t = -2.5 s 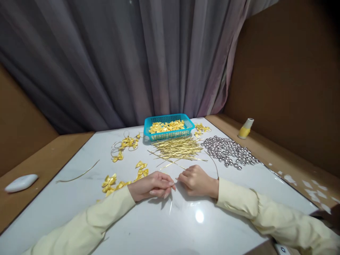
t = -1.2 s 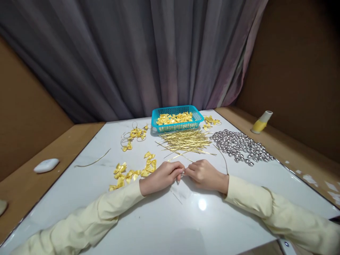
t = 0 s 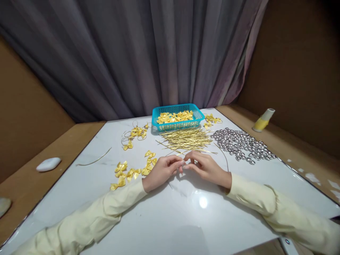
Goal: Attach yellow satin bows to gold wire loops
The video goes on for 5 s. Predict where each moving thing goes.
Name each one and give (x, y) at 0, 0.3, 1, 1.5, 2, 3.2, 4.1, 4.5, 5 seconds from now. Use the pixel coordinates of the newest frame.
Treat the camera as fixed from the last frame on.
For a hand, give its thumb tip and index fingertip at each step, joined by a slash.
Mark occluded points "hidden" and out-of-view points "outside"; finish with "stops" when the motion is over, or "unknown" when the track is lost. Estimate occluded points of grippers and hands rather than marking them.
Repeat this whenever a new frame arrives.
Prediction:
right hand: (187, 166)/(186, 164) (186, 166)/(189, 166) (187, 165)/(190, 165) (187, 165)/(189, 167) (187, 165)/(184, 164) (187, 166)/(187, 172) (188, 166)/(184, 169) (186, 166)/(186, 169) (185, 163)/(189, 167)

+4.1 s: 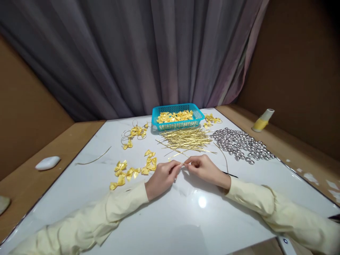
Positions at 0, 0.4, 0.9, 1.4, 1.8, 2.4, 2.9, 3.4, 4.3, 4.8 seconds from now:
thin gold wire: (183, 164) (184, 164) (184, 164) (185, 164) (184, 164) (182, 166) (184, 168) (187, 165) (184, 163) (186, 156)
left hand: (181, 166)/(184, 170) (183, 167)/(181, 176) (183, 167)/(182, 175) (182, 168)/(184, 174) (183, 169)/(184, 175) (182, 169)/(184, 175) (187, 170)/(182, 182) (185, 168)/(188, 174) (184, 167)/(186, 171) (183, 164)/(184, 168)
right hand: (187, 166)/(184, 168) (186, 165)/(186, 168) (184, 163)/(188, 166) (185, 164)/(191, 168) (185, 163)/(189, 168) (183, 165)/(188, 168) (183, 168)/(187, 169) (186, 164)/(190, 165) (185, 165)/(187, 161) (198, 160)/(201, 164)

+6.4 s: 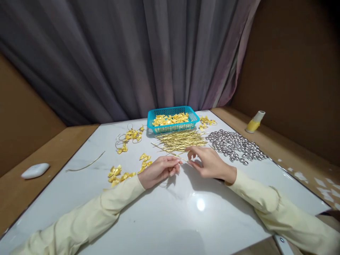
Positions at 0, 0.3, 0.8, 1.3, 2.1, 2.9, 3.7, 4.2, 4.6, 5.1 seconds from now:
left hand: (180, 161)/(181, 165) (182, 163)/(182, 168) (182, 163)/(183, 167) (181, 162)/(185, 165) (185, 167)/(185, 171) (181, 163)/(180, 168) (182, 165)/(183, 169) (180, 163)/(181, 167) (178, 164)/(180, 171) (178, 165)/(180, 171)
right hand: (193, 162)/(187, 155) (188, 165)/(187, 161) (193, 171)/(191, 172) (191, 174)/(188, 174) (191, 168)/(187, 170) (182, 163)/(184, 167) (181, 168)/(186, 166) (182, 167)/(187, 171) (182, 168)/(180, 172) (183, 168)/(182, 170)

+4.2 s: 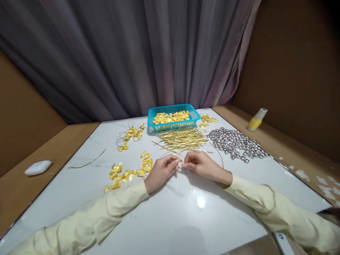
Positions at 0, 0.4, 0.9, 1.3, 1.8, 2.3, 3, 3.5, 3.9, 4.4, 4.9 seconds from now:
thin gold wire: (179, 158) (179, 160) (179, 163) (181, 162) (181, 159) (179, 157) (182, 164) (183, 166) (182, 158) stops
left hand: (181, 161)/(181, 164) (179, 161)/(180, 168) (178, 163)/(181, 168) (179, 165)/(181, 172) (183, 161)/(184, 168) (178, 159)/(181, 162) (183, 165)/(185, 172) (182, 169)/(186, 173) (183, 165)/(185, 172) (184, 163)/(185, 169) (183, 161)/(184, 169)
right hand: (182, 165)/(187, 168) (182, 165)/(181, 169) (184, 166)/(182, 167) (184, 165)/(182, 171) (188, 161)/(186, 167) (184, 167)/(188, 176) (185, 165)/(187, 173) (187, 166)/(186, 174) (187, 158)/(186, 163) (183, 167)/(183, 170) (183, 167)/(185, 171)

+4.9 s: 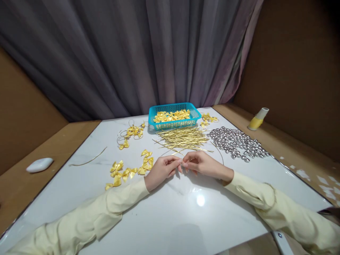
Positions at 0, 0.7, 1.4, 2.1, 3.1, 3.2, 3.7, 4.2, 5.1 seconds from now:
left hand: (183, 159)/(184, 167) (181, 159)/(182, 165) (180, 160)/(181, 166) (178, 163)/(181, 166) (178, 164)/(181, 165) (178, 165)/(182, 166) (180, 163)/(181, 168) (181, 163)/(182, 168) (182, 161)/(182, 166)
right hand: (183, 165)/(185, 169) (182, 163)/(182, 163) (185, 159)/(189, 163) (186, 164)/(186, 170) (185, 164)/(180, 162) (184, 163)/(180, 164) (186, 162)/(184, 165) (186, 162)/(184, 163) (192, 161)/(184, 161)

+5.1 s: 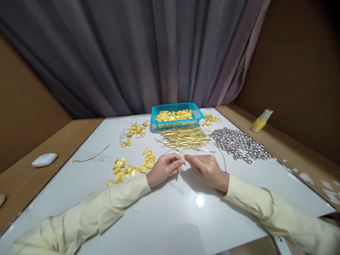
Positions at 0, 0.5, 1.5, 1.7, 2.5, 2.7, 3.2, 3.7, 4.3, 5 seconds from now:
thin gold wire: (182, 154) (180, 155) (180, 155) (181, 155) (186, 163) (186, 163) (186, 163) (185, 158) (186, 162) (185, 162)
left hand: (184, 160)/(184, 166) (186, 162)/(183, 168) (183, 157)/(184, 166) (185, 159)/(184, 164) (184, 167)/(187, 166) (184, 168)/(187, 167) (184, 168)/(187, 168) (184, 163)/(186, 166) stops
right hand: (194, 161)/(186, 160) (194, 163)/(183, 159) (193, 164)/(188, 165) (193, 164)/(188, 165) (191, 166)/(188, 167) (193, 167)/(188, 167) (192, 167)/(188, 168) (191, 163)/(189, 164) stops

